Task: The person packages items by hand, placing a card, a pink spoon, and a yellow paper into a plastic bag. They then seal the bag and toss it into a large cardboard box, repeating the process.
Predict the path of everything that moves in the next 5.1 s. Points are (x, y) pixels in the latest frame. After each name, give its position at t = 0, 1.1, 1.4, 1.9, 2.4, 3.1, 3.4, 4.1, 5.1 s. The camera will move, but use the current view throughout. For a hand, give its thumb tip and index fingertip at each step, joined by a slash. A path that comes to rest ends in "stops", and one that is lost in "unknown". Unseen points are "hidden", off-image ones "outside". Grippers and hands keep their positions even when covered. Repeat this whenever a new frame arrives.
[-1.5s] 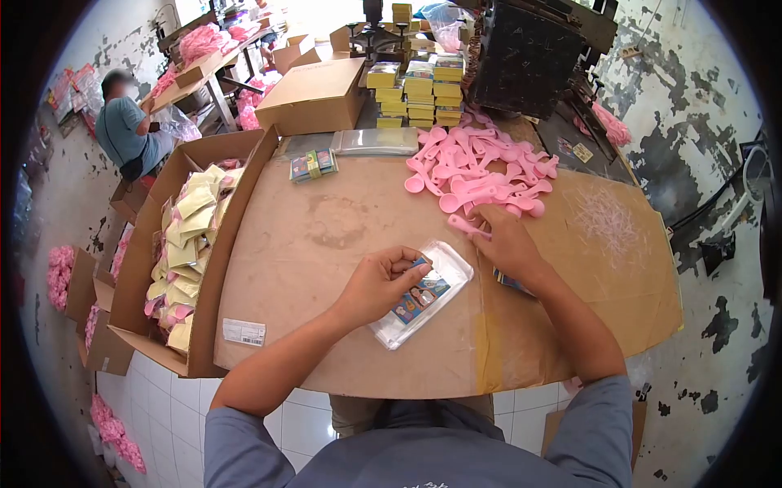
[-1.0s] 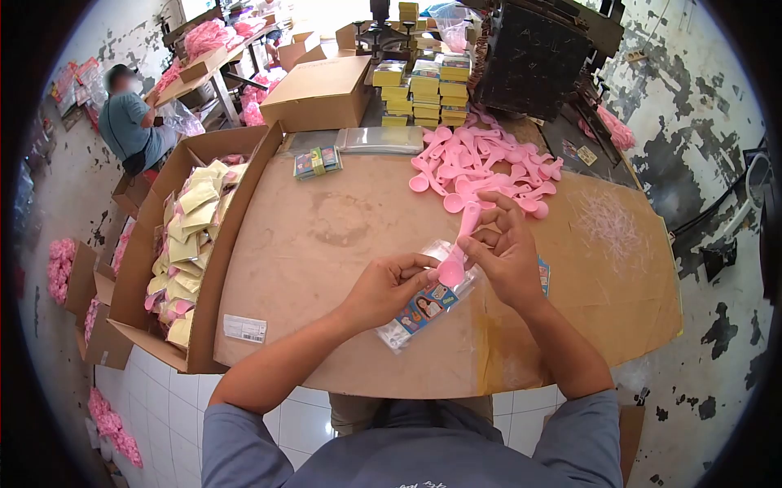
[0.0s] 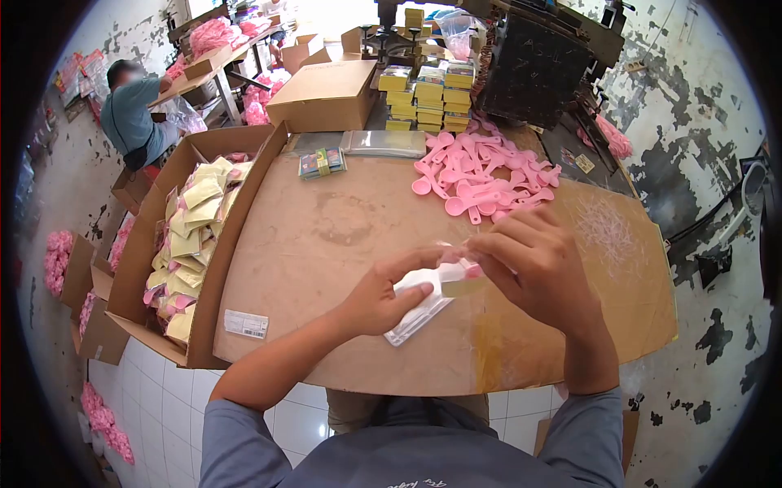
clear plastic bag: (461, 273) (425, 307) (426, 305) (440, 297) (447, 294) (448, 301) (448, 297) (421, 228) hidden
blue printed card with yellow back: (462, 287) (425, 318) (426, 311) (440, 301) (446, 297) (447, 302) (447, 298) (425, 232) hidden
left hand: (439, 290)/(449, 255) (438, 287)/(445, 252) (434, 273)/(438, 249) (433, 263)/(443, 257) (433, 272)/(443, 261) (428, 275)/(444, 269) (432, 272)/(441, 262) (396, 231)/(400, 230) (415, 265)/(411, 257)
right hand: (482, 259)/(481, 248) (479, 231)/(487, 222) (603, 226)/(599, 218) (499, 271)/(495, 244) (469, 272)/(462, 261) (474, 275)/(466, 269) (471, 272)/(464, 253) (493, 254)/(486, 235) (530, 250)/(532, 242)

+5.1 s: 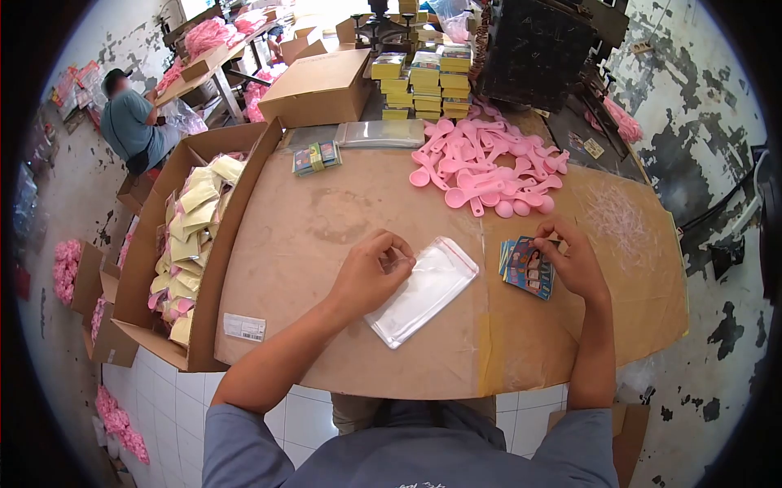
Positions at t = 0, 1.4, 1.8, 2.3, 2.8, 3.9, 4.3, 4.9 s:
clear plastic bag: (422, 292) (419, 311) (421, 314) (416, 298) (415, 296) (422, 300) (448, 296) (439, 306)
blue printed card with yellow back: (530, 266) (469, 297) (447, 294) (421, 298) (417, 293) (417, 310) (439, 309) (424, 329)
pink plastic spoon: hidden hidden hidden hidden (475, 237) (418, 302) (447, 304) hidden
left hand: (412, 264)/(408, 254) (440, 297)/(443, 268) (437, 291)/(442, 261) (428, 272)/(433, 249) (428, 270)/(432, 249) (433, 274)/(443, 262) (433, 278)/(449, 257) (435, 290)/(446, 256)
right hand: (536, 244)/(538, 235) (468, 281)/(465, 268) (472, 279)/(471, 268) (497, 188)/(498, 174) (509, 209)/(499, 207) (469, 252)/(455, 248) (459, 287)/(451, 277) (463, 258)/(462, 240)

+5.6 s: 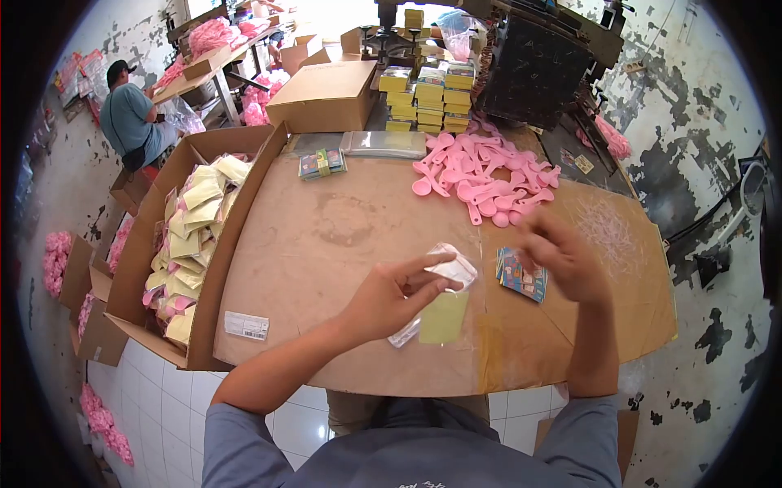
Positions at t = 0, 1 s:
clear plastic bag: (442, 310) (445, 291)
blue printed card with yellow back: (442, 317) (445, 296)
left hand: (443, 289)/(450, 257) (435, 266)/(442, 247)
right hand: (524, 242)/(523, 245) (464, 275)/(456, 261)

